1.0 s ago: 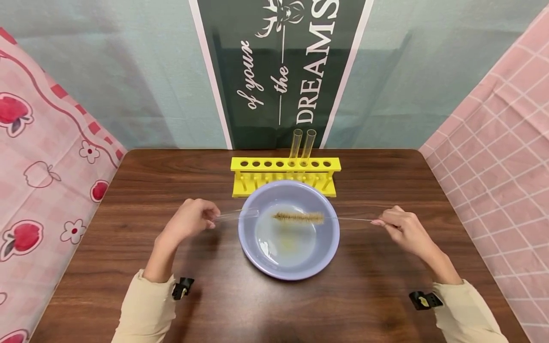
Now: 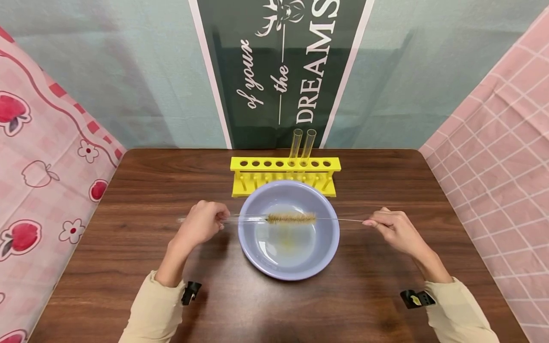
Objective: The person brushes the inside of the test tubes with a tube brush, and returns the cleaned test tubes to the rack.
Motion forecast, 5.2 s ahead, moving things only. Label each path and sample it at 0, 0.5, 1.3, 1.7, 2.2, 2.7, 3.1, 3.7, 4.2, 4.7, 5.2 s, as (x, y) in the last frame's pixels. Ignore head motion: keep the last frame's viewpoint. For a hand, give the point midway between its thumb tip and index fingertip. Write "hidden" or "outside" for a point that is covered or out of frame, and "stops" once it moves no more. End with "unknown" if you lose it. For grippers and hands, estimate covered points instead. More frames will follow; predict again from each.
clear glass test tube: (223, 219) (230, 218) (238, 215) (237, 211) (249, 217) (258, 221) (257, 221) (258, 217) (257, 219) stops
wire-handled bristle tube brush: (319, 219) (310, 218) (299, 215) (291, 212) (277, 219) (266, 222) (266, 222) (267, 218) (267, 220) (269, 219) (274, 220)
left hand: (226, 222) (233, 221) (237, 217) (243, 212) (251, 219) (255, 225) (254, 224) (255, 220) (258, 224) (260, 226) (258, 229)
right hand: (374, 229) (366, 230) (355, 226) (347, 226) (333, 231) (321, 235) (319, 234) (320, 230) (321, 230) (324, 227) (331, 228)

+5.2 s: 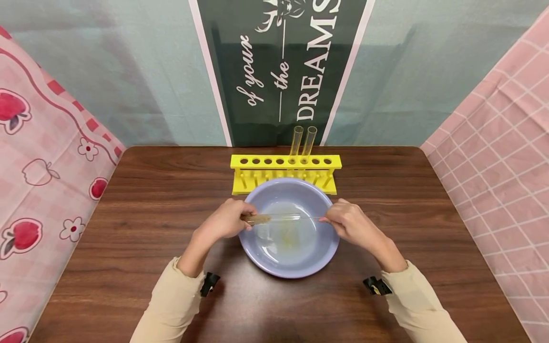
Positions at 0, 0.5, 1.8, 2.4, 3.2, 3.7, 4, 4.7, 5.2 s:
clear glass test tube: (255, 218) (253, 220) (247, 220) (247, 219) (245, 220) (244, 220) (243, 220) (239, 221) (234, 223)
wire-handled bristle tube brush: (274, 218) (277, 219) (285, 219) (288, 219) (292, 222) (294, 223) (296, 223) (300, 223) (306, 222)
left hand: (258, 227) (257, 227) (249, 227) (249, 224) (247, 226) (245, 226) (244, 225) (237, 227) (234, 227)
right hand: (332, 226) (336, 226) (341, 229) (348, 230) (354, 231) (357, 232) (360, 232) (364, 233) (369, 232)

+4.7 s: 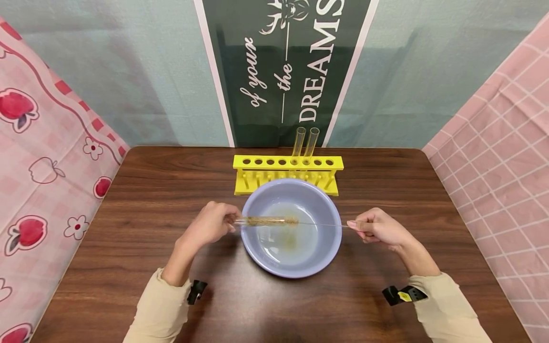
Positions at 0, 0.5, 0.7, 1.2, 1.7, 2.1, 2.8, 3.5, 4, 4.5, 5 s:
clear glass test tube: (241, 221) (236, 222) (235, 222) (228, 222) (230, 224) (216, 223) (225, 224) (224, 221) (224, 224) (231, 225) (231, 225)
wire-handled bristle tube brush: (302, 223) (308, 222) (310, 222) (315, 223) (319, 225) (329, 225) (323, 226) (325, 224) (326, 225) (330, 225) (332, 227)
left hand: (239, 227) (236, 227) (234, 227) (228, 228) (228, 228) (217, 226) (225, 227) (226, 223) (227, 225) stops
right hand: (365, 233) (371, 233) (373, 233) (378, 234) (383, 236) (393, 236) (387, 238) (390, 238) stops

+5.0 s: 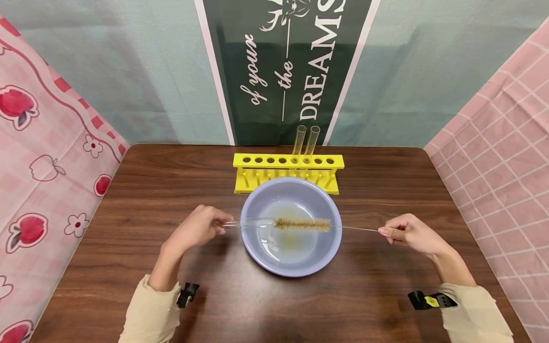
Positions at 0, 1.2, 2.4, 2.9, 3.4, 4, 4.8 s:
clear glass test tube: (231, 224) (225, 224) (240, 220) (254, 222) (263, 220) stops
wire-handled bristle tube brush: (332, 226) (323, 226) (294, 221) (274, 223) (271, 221) (273, 218) (276, 216)
left hand: (229, 226) (225, 231) (241, 224) (255, 228) (259, 227) (263, 220) (262, 217)
right hand: (395, 239) (386, 238) (347, 233) (333, 237) (326, 233) (333, 229) (338, 224)

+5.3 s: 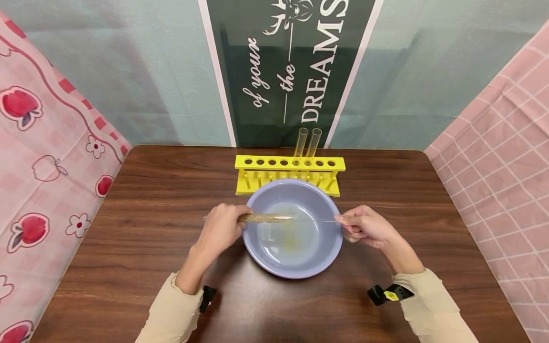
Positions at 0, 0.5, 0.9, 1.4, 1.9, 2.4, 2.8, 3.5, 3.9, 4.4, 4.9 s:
clear glass test tube: (250, 218) (250, 220) (248, 222) (245, 222) (244, 220) (243, 219) (239, 218) (232, 221) (216, 216) (217, 219) (225, 192)
wire-handled bristle tube brush: (290, 219) (290, 222) (290, 223) (294, 222) (298, 219) (304, 218) (310, 217) (323, 218) (336, 219) (334, 219) (332, 218)
left hand: (251, 219) (253, 224) (251, 227) (248, 228) (244, 225) (243, 222) (237, 221) (231, 224) (216, 220) (216, 221) (225, 199)
right hand: (350, 227) (350, 231) (351, 232) (351, 230) (358, 228) (366, 225) (371, 224) (381, 225) (393, 225) stops

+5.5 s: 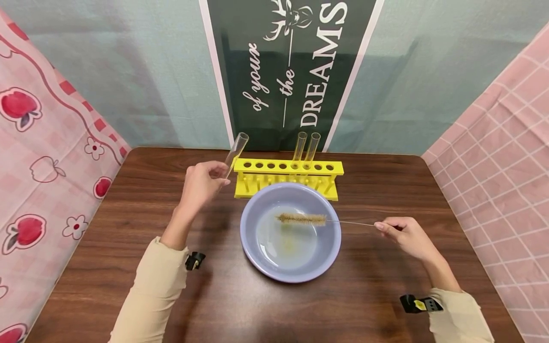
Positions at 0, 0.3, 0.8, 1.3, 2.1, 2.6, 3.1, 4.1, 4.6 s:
clear glass test tube: (228, 165) (231, 152) (238, 135) (248, 134) (246, 153) stops
left hand: (231, 175) (237, 163) (247, 144) (256, 142) (253, 159) (252, 161) (247, 162) (273, 166) (290, 161)
right hand: (389, 233) (385, 233) (381, 234) (380, 235) (382, 236) (382, 236) (383, 236) (380, 236) (378, 237)

